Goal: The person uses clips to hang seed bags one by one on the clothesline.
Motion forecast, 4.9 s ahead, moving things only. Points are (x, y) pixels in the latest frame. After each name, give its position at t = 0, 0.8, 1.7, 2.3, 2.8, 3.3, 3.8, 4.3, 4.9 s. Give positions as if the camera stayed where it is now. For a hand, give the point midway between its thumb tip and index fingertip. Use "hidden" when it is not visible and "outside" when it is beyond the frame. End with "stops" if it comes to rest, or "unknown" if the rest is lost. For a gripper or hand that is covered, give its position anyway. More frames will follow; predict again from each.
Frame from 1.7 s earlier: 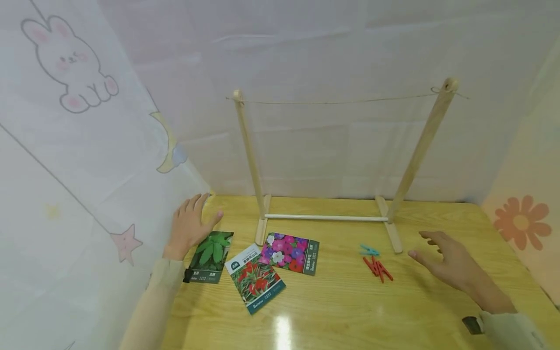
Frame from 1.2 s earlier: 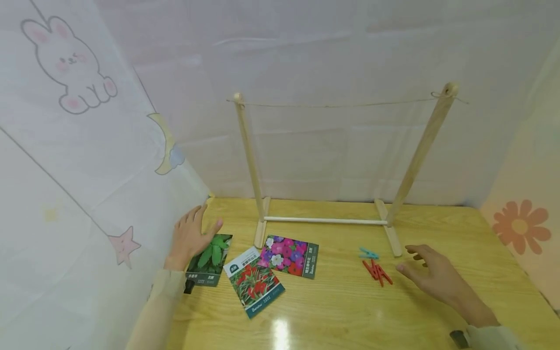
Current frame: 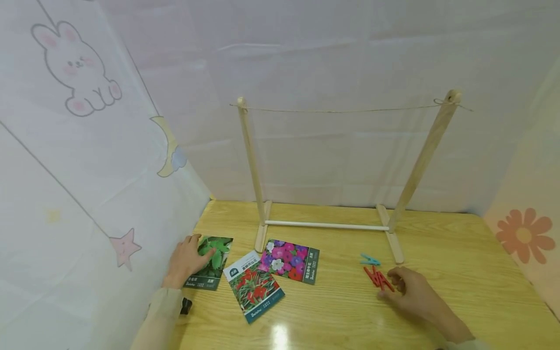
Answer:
green leaf seed packet: (209, 262) (208, 263) (207, 262) (205, 259) (203, 252) (203, 243) (208, 239) (214, 231) (220, 226)
red clothespin: (383, 279) (384, 280) (387, 277) (386, 268) (384, 263) (383, 253) (381, 246) (378, 237) (370, 229)
left hand: (212, 244) (209, 249) (202, 246) (195, 244) (189, 239) (190, 230) (196, 225) (199, 218) (206, 213)
right hand: (390, 287) (388, 290) (394, 286) (398, 275) (396, 268) (395, 255) (391, 245) (388, 237) (379, 230)

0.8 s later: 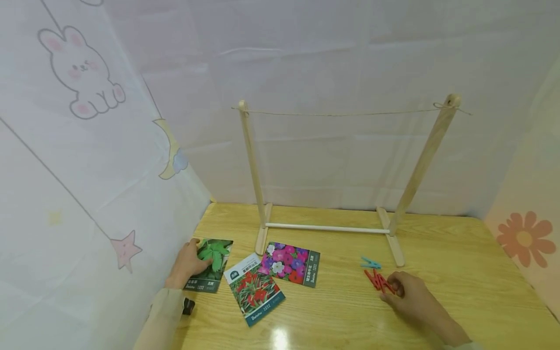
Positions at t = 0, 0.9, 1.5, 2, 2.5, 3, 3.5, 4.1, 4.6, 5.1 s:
green leaf seed packet: (209, 265) (208, 265) (205, 261) (203, 254) (204, 245) (209, 241) (215, 233) (221, 228) (227, 223) (232, 216)
red clothespin: (385, 283) (388, 279) (387, 271) (385, 265) (383, 255) (381, 248) (378, 239) (370, 231) (363, 222) (357, 210)
left hand: (209, 251) (202, 248) (196, 246) (190, 241) (191, 232) (196, 227) (200, 220) (207, 215) (213, 209) (217, 203)
right hand: (389, 293) (395, 289) (399, 278) (397, 271) (396, 258) (392, 247) (388, 239) (379, 233) (374, 220) (367, 210)

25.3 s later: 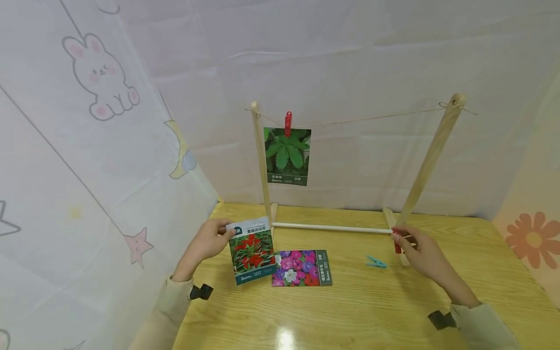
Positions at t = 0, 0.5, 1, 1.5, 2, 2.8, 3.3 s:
red flower seed packet: (252, 251) (261, 242) (268, 235) (278, 229) (285, 222) (296, 212) (305, 205)
red clothespin: (397, 241) (402, 232) (404, 224) (407, 217) (410, 209) (411, 193) (413, 184)
left hand: (241, 229) (250, 222) (258, 216) (265, 212) (271, 205) (282, 193) (291, 184)
right hand: (400, 234) (405, 224) (410, 216) (412, 208) (416, 201) (417, 186) (420, 174)

